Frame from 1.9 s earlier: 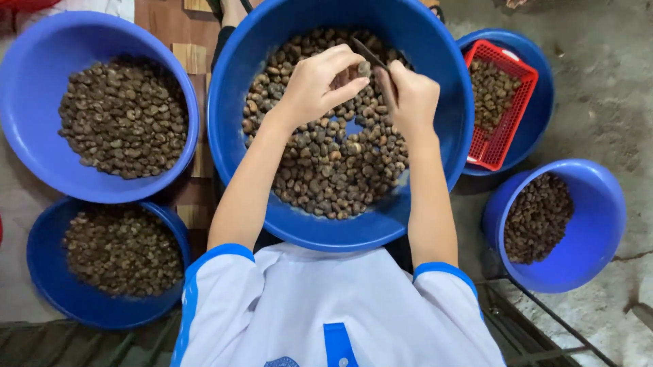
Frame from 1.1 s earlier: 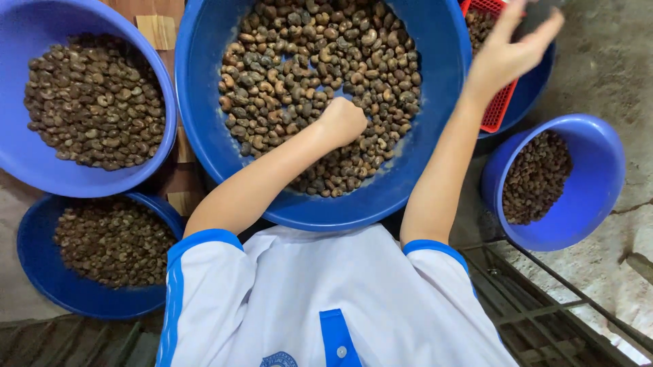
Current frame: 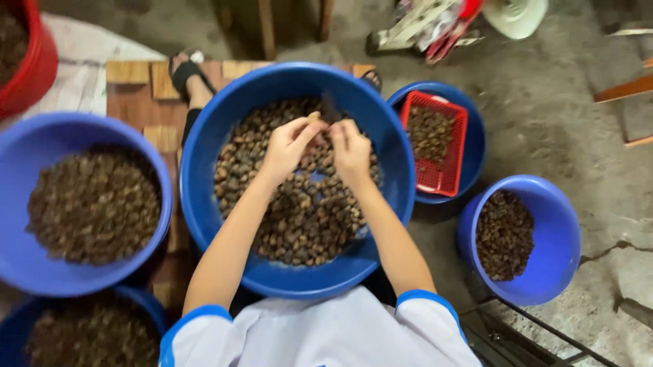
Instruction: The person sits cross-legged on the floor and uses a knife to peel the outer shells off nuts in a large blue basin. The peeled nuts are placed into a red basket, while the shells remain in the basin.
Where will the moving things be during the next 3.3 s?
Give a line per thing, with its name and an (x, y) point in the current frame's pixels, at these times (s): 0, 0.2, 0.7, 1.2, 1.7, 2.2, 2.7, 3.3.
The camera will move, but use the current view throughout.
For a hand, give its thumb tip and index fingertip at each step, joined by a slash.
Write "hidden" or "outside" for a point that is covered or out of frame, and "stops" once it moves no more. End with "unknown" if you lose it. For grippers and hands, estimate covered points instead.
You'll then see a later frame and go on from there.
small dark knife: (333, 112) (322, 120) (333, 127) (343, 106) (332, 110) (319, 119) (338, 113) (314, 116)
brown nut: hidden hidden hidden hidden (313, 117) (306, 111) (327, 126) (307, 119)
left hand: (315, 126)/(322, 130) (311, 122)/(313, 134) (306, 123)/(302, 135) (303, 134)/(312, 124) (310, 119)/(313, 121) (300, 114)/(307, 110) (324, 136)/(333, 133) (304, 125)/(310, 124)
right hand: (335, 128)/(330, 131) (328, 129)/(329, 139) (326, 132)/(337, 136) (348, 111)/(346, 127) (336, 121)/(339, 128) (325, 129)/(326, 132) (330, 124)/(327, 126) (317, 129)/(330, 139)

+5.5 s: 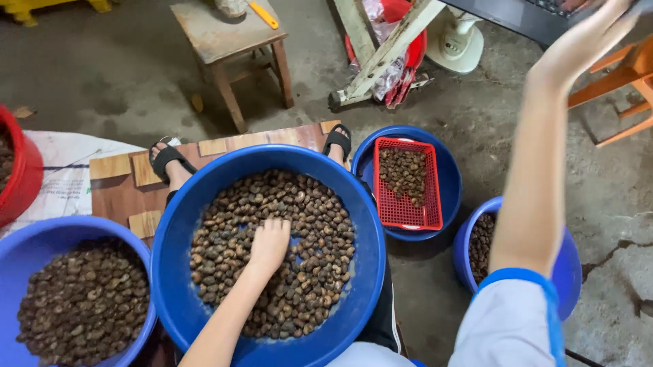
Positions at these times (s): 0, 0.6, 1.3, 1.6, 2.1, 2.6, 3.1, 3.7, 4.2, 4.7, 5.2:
small dark knife: hidden (289, 178) (279, 199) (264, 197) (251, 208) (267, 194) (280, 192) (261, 207) (259, 218) (268, 201) (270, 196)
brown nut: hidden hidden (261, 209) (241, 205) (229, 201) (264, 219) (262, 211) (252, 215) (250, 222) (262, 218) (266, 214)
left hand: (280, 235)/(280, 224) (268, 218)/(268, 215) (253, 220)/(255, 206) (237, 212)/(240, 199) (230, 211)/(227, 199) (258, 231)/(258, 217) (258, 220)/(266, 209) (255, 222)/(247, 228) (250, 223)/(237, 236) (271, 228)/(253, 236) (261, 216)/(272, 230)

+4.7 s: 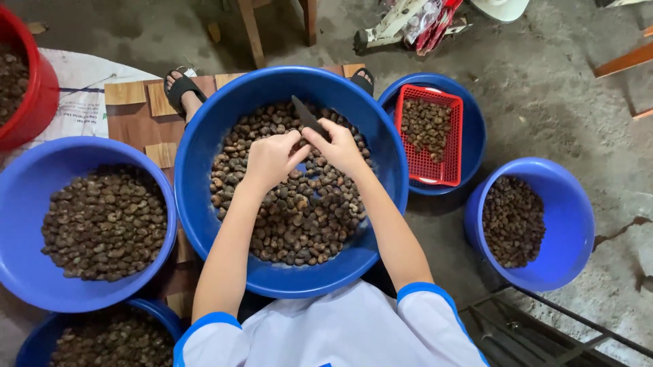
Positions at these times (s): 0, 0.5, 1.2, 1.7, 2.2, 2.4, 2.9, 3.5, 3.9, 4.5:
small dark knife: (310, 119) (314, 112) (299, 118) (312, 102) (298, 120) (295, 118) (317, 97) (444, 99) (354, 100) (313, 111)
brown nut: (303, 136) (308, 131) (288, 118) (302, 127) (284, 118) (282, 116) (312, 123) hidden hidden hidden
left hand: (313, 145)/(293, 152) (303, 131)/(312, 148) (291, 121)/(293, 140) (301, 129)/(302, 140) (281, 121)/(289, 141) (284, 120)/(288, 140) (308, 134)/(307, 136) (297, 156)/(295, 151) (309, 153)/(304, 149) (305, 133)/(305, 125)
right hand: (310, 128)/(310, 135) (311, 123)/(307, 131) (308, 127)/(311, 135) (316, 114)/(320, 122) (307, 131)/(308, 139) (304, 128)/(307, 138) (318, 112)/(319, 123) (420, 94)/(436, 96) (344, 107)/(353, 108) (313, 122)/(304, 135)

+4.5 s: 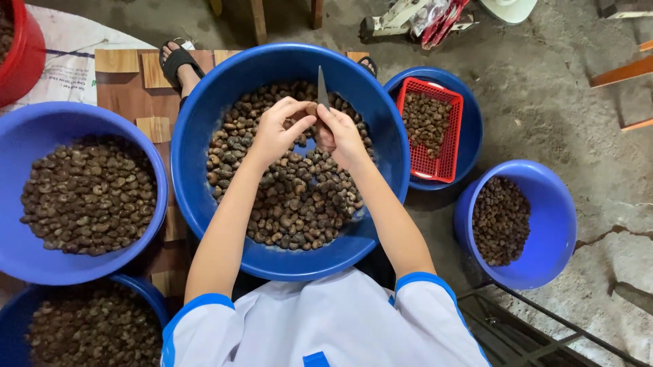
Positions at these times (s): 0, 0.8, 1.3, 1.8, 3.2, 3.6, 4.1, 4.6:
small dark knife: (322, 94) (322, 95) (332, 101) (317, 104) (337, 93) (455, 91) (406, 83) (390, 79)
brown nut: (314, 110) (298, 91) (317, 120) (301, 103) (322, 117) hidden hidden hidden
left hand: (312, 116)/(313, 108) (296, 100)/(304, 101) (318, 131)/(315, 120) (301, 110)/(299, 102) (320, 124)/(315, 116) (289, 114)/(268, 97) (350, 189)/(348, 187) (364, 188)/(366, 175)
right hand: (321, 105)/(312, 118) (327, 109)/(330, 109) (321, 112)/(321, 117) (322, 112)/(330, 124) (329, 108)/(327, 104) (434, 86)/(446, 80) (393, 85)/(396, 84) (384, 85)/(386, 85)

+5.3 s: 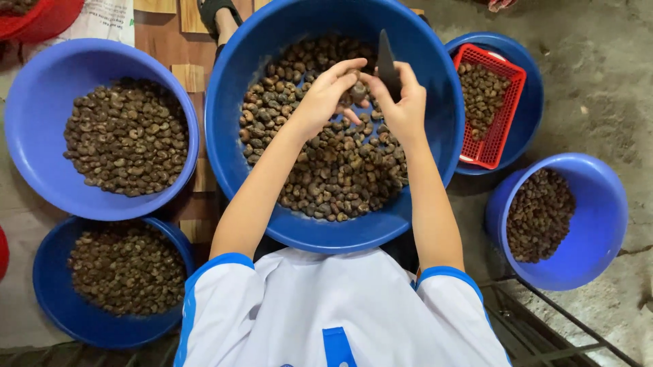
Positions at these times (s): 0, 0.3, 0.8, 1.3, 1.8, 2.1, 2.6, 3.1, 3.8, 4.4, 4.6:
small dark knife: (387, 66) (381, 68) (368, 69) (378, 65) (389, 52) (381, 57) (382, 63) (508, 57) (463, 56) (374, 44) (373, 46)
brown nut: (358, 90) (365, 74) (355, 65) (358, 69) (374, 75) (365, 72) (369, 72) hidden hidden hidden hidden
left hand: (352, 75)/(366, 62) (360, 79)/(367, 81) (354, 74)/(362, 71) (351, 77)/(356, 78) (370, 89)/(369, 73) (362, 82)/(364, 67) (362, 82)/(366, 73) (341, 104)/(341, 91) (362, 122)/(369, 107) (350, 81)/(344, 44) (349, 74)/(347, 51)
right hand: (375, 80)/(380, 70) (369, 84)/(370, 69) (376, 79)/(374, 79) (381, 77)/(378, 82) (383, 74)/(377, 76) (378, 75)/(369, 80) (368, 83)/(376, 65) (494, 55)/(496, 57) (456, 59)/(455, 61) (365, 66)/(365, 71) (358, 67)/(359, 67)

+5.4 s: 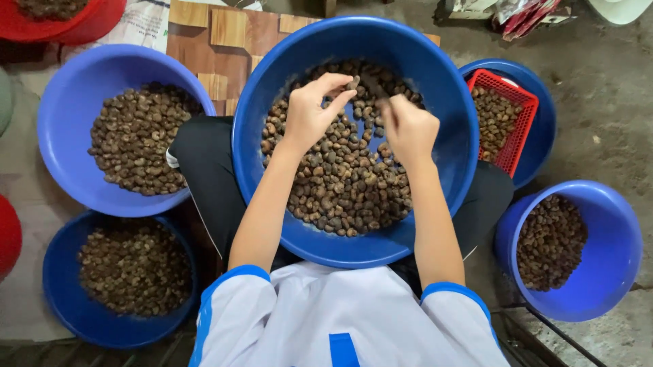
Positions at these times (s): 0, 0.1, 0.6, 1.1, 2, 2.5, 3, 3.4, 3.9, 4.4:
small dark knife: (377, 90) (376, 89) (404, 80) (376, 95) (391, 88) (380, 89) (416, 80) (511, 89) (396, 95) (397, 99)
brown nut: (353, 83) (358, 83) (382, 99) (357, 83) (375, 107) (360, 91) hidden hidden hidden hidden
left hand: (354, 90)/(354, 76) (362, 92)/(362, 80) (375, 108)/(375, 110) (350, 85)/(359, 94) (373, 119)/(372, 107) (359, 99)/(353, 104) (371, 118)/(368, 110) (332, 151)/(328, 154) (373, 118)/(374, 116) (370, 108)/(378, 109)
right hand: (388, 97)/(391, 107) (384, 97)/(389, 114) (389, 95)/(384, 103) (383, 99)/(380, 111) (384, 107)/(378, 110) (384, 101)/(386, 106) (399, 101)/(403, 97) (490, 82)/(502, 84) (382, 108)/(380, 108) (389, 103)/(385, 108)

